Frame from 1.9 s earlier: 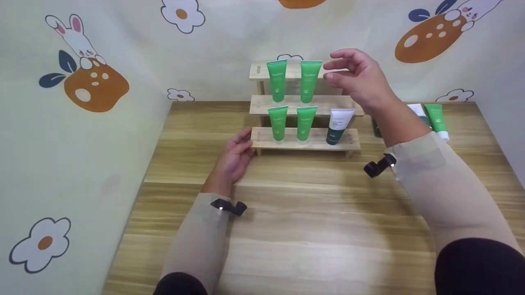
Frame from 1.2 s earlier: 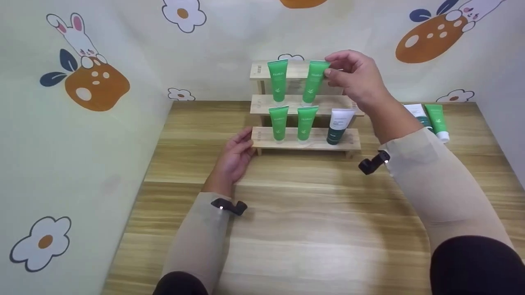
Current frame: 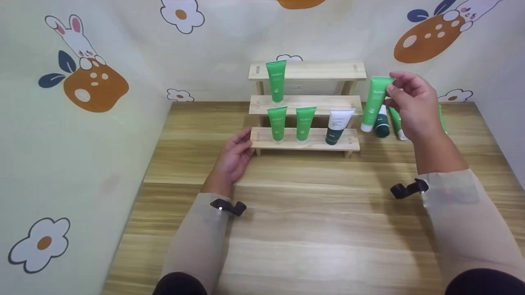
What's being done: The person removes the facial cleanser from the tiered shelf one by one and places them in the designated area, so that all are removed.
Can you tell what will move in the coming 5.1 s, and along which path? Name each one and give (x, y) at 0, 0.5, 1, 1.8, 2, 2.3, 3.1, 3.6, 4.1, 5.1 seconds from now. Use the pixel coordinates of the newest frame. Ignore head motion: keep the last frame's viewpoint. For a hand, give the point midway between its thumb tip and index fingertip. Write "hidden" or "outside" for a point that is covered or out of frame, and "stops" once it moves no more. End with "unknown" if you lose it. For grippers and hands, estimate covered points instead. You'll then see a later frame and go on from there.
green cleanser tube with white cap: (375, 103) (375, 129) (373, 142) (370, 158) stops
right hand: (385, 83) (381, 112) (378, 120) (371, 131) (371, 132) (371, 133) (377, 118) (375, 92) (334, 73) (280, 68)

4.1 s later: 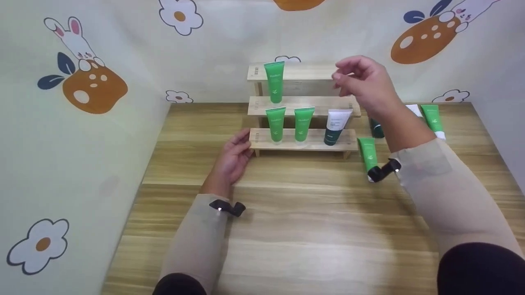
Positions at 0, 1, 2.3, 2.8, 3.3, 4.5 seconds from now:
green cleanser tube with white cap: (275, 83) (275, 82) (328, 86) (357, 88) (386, 103) (398, 148)
right hand: (332, 74) (278, 69) (332, 70) (366, 72) (397, 83) (401, 126)

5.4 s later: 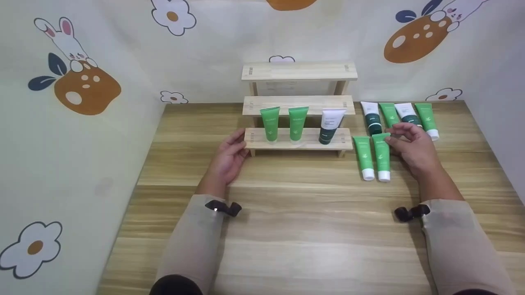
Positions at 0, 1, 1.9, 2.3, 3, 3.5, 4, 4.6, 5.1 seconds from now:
white and dark green cleanser tube: (330, 126) (330, 126) (330, 126) (330, 126) (331, 126) (354, 125) (389, 130) (416, 141) (411, 148)
right hand: (385, 135) (391, 134) (364, 117) (349, 112) (338, 115) (363, 110) (399, 113) (427, 122) (420, 129)

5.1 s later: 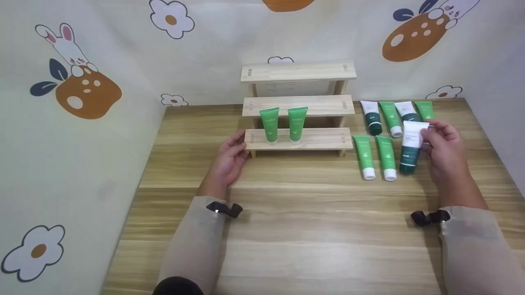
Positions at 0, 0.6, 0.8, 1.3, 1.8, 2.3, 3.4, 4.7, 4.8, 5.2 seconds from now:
white and dark green cleanser tube: (412, 147) (407, 156) stops
right hand: (420, 127) (413, 132) (410, 135) (406, 136) (407, 136) (407, 136) (385, 124) (306, 113) stops

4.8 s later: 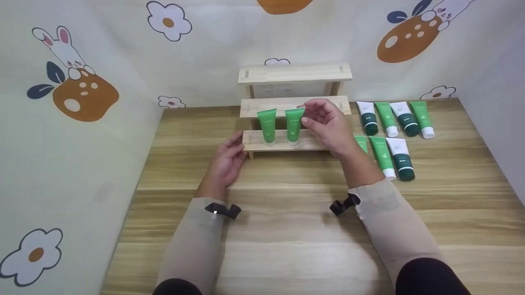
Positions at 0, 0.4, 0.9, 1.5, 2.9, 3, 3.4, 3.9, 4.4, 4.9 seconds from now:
green cleanser tube with white cap: (294, 125) (295, 125) (310, 124) (344, 121) (423, 139) (423, 141) (424, 150) (423, 155) (421, 157) (420, 158)
right hand: (301, 115) (301, 114) (317, 111) (353, 105) (431, 118) (430, 120) (424, 126) (423, 130) (419, 133) (418, 132)

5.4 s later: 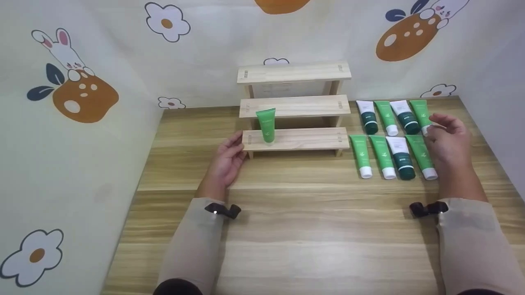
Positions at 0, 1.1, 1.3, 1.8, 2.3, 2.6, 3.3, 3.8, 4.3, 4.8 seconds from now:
green cleanser tube with white cap: (267, 125) (267, 125) (267, 125) (267, 125) (267, 126) (269, 126) (300, 123) (324, 122) (356, 119) (397, 120)
right hand: (425, 124) (322, 126) (307, 130) (284, 128) (272, 117) (272, 116) (304, 109) (330, 107) (366, 101) (410, 100)

